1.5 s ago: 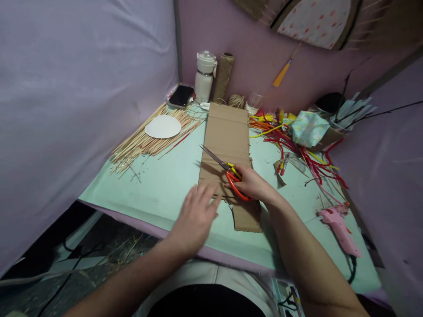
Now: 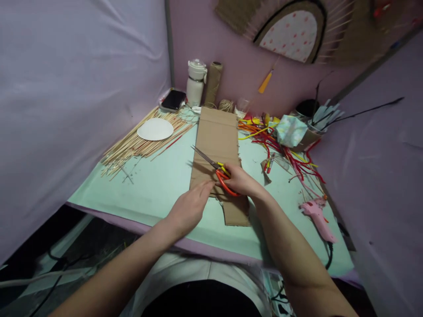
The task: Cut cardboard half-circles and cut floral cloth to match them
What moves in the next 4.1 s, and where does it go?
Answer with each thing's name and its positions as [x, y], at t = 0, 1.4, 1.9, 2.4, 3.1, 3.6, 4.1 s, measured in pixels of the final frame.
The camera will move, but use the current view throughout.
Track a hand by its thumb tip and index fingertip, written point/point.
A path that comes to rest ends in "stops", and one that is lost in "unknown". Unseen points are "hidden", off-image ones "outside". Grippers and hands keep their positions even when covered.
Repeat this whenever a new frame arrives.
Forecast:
scissors with red and yellow handles: [219, 169] [218, 168] [218, 168] [219, 169] [244, 162] [270, 177] [270, 178]
left hand: [201, 196]/[213, 183] [206, 188]/[214, 184] [201, 179]/[202, 174] [199, 181]/[206, 177] [218, 201]/[217, 186] stops
right hand: [217, 183]/[221, 176] [217, 180]/[219, 174] [216, 181]/[219, 174] [216, 181]/[219, 174] [237, 174]/[244, 172] [267, 185]/[275, 187] [230, 189]/[227, 178]

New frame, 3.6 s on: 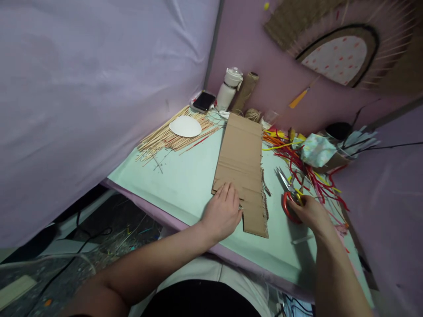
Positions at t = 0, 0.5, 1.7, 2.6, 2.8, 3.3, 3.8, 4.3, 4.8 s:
pen with red cap: [293, 178] [293, 178] [293, 178] [293, 178] [293, 178] [293, 178] [306, 164] [322, 145] [233, 155]
left hand: [242, 208]/[237, 190] [241, 207]/[237, 189] [238, 205]/[240, 187] [228, 196]/[234, 186] [228, 196]/[235, 186] [229, 196]/[236, 186] [229, 198]/[236, 186] [230, 200]/[235, 187] [240, 204]/[239, 184]
right hand: [287, 199]/[294, 203] [254, 195]/[251, 184] [240, 198]/[234, 188] [259, 186]/[251, 177] [258, 187]/[250, 179] [272, 188]/[264, 186] [295, 174]/[301, 170] [326, 146]/[331, 134] [223, 163]/[221, 167]

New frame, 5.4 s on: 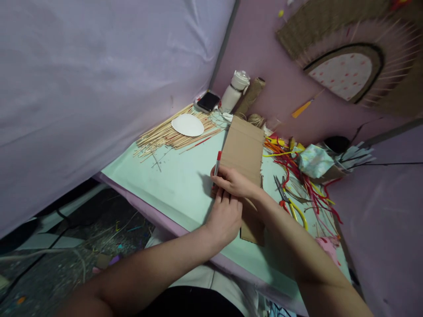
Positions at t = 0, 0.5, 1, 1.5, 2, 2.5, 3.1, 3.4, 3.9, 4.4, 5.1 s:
pen with red cap: [217, 168] [217, 169] [215, 170] [213, 170] [217, 167] [225, 165] [234, 167] [237, 166] [247, 171] [256, 181] [261, 192]
right hand: [213, 178]/[213, 180] [212, 179]/[212, 181] [211, 180]/[211, 183] [210, 182]/[211, 184] [213, 178]/[214, 180] [221, 172]/[221, 175] [228, 174]/[226, 176] [231, 172]/[230, 175] [240, 175]/[238, 179] [247, 184]/[246, 185] [252, 190]/[250, 192]

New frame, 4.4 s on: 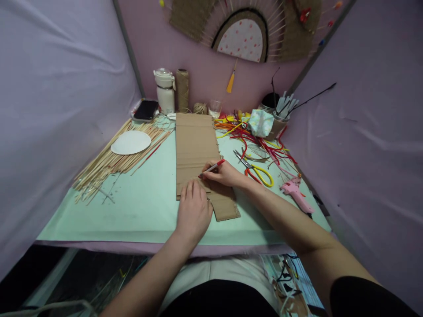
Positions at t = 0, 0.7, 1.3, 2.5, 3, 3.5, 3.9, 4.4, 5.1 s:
pen with red cap: [213, 167] [221, 174] [226, 186] [223, 197] [217, 201] [220, 199] [202, 199] [198, 202] [217, 197]
left hand: [206, 198]/[202, 184] [206, 198]/[202, 184] [206, 199]/[202, 185] [207, 198]/[203, 185] [193, 186]/[196, 187] [190, 189]/[194, 187] stops
right hand: [202, 174]/[204, 175] [209, 178]/[209, 180] [215, 187]/[215, 189] [216, 192]/[208, 186] [214, 196]/[206, 190] [209, 195]/[200, 190] [189, 199]/[185, 199] [185, 202]/[180, 199] [204, 196]/[202, 197]

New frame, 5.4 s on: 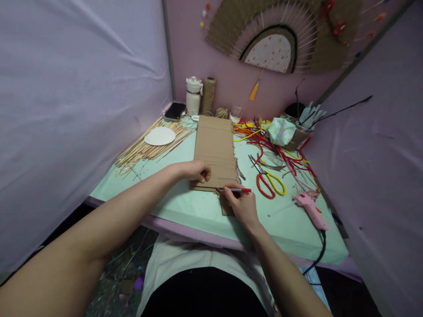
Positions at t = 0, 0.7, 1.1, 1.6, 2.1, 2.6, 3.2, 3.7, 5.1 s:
scissors with red and yellow handles: [264, 174] [264, 174] [264, 174] [264, 174] [264, 174] [264, 174] [264, 174] [264, 174] [280, 188]
long brown cardboard sheet: [215, 156] [215, 156] [215, 156] [215, 156] [215, 156] [215, 156] [218, 158] [210, 131] [214, 95]
pen with red cap: [237, 190] [242, 188] [224, 179] [268, 163] [278, 164] [267, 161] [250, 163] [247, 160] [235, 163]
cardboard half-circle template: [207, 181] [207, 181] [209, 180] [258, 155] [267, 160] [254, 160] [259, 162] stops
left hand: [202, 182]/[206, 181] [201, 181]/[206, 181] [206, 181]/[206, 179] [194, 149]/[192, 149] unknown
right hand: [225, 187]/[223, 190] [231, 186]/[230, 192] [213, 186]/[215, 178] [256, 160]/[266, 155] [268, 164]/[278, 160] [252, 162]/[260, 156] [242, 159]/[242, 159] [243, 166]/[237, 159] [273, 194]/[276, 197]

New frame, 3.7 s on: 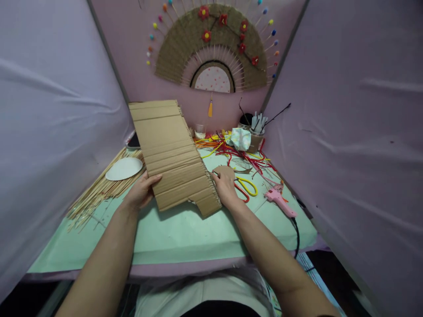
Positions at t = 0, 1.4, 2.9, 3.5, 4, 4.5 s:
scissors with red and yellow handles: [241, 184] [245, 193] [218, 176] [223, 177] [219, 178] [219, 179]
long brown cardboard sheet: [173, 157] [165, 126] [158, 133] [142, 144] [141, 157] [136, 160]
pen with red cap: [217, 173] [204, 183] stops
left hand: [164, 175]/[163, 166] [174, 151]/[166, 135] [201, 146]/[191, 140] [195, 157]/[192, 159] [192, 162]/[191, 165] [191, 165]/[190, 167]
right hand: [215, 180]/[209, 174] [243, 202]/[247, 203] [204, 182]/[206, 189] [209, 180]/[208, 190] [207, 180]/[207, 194] [207, 179]/[207, 195]

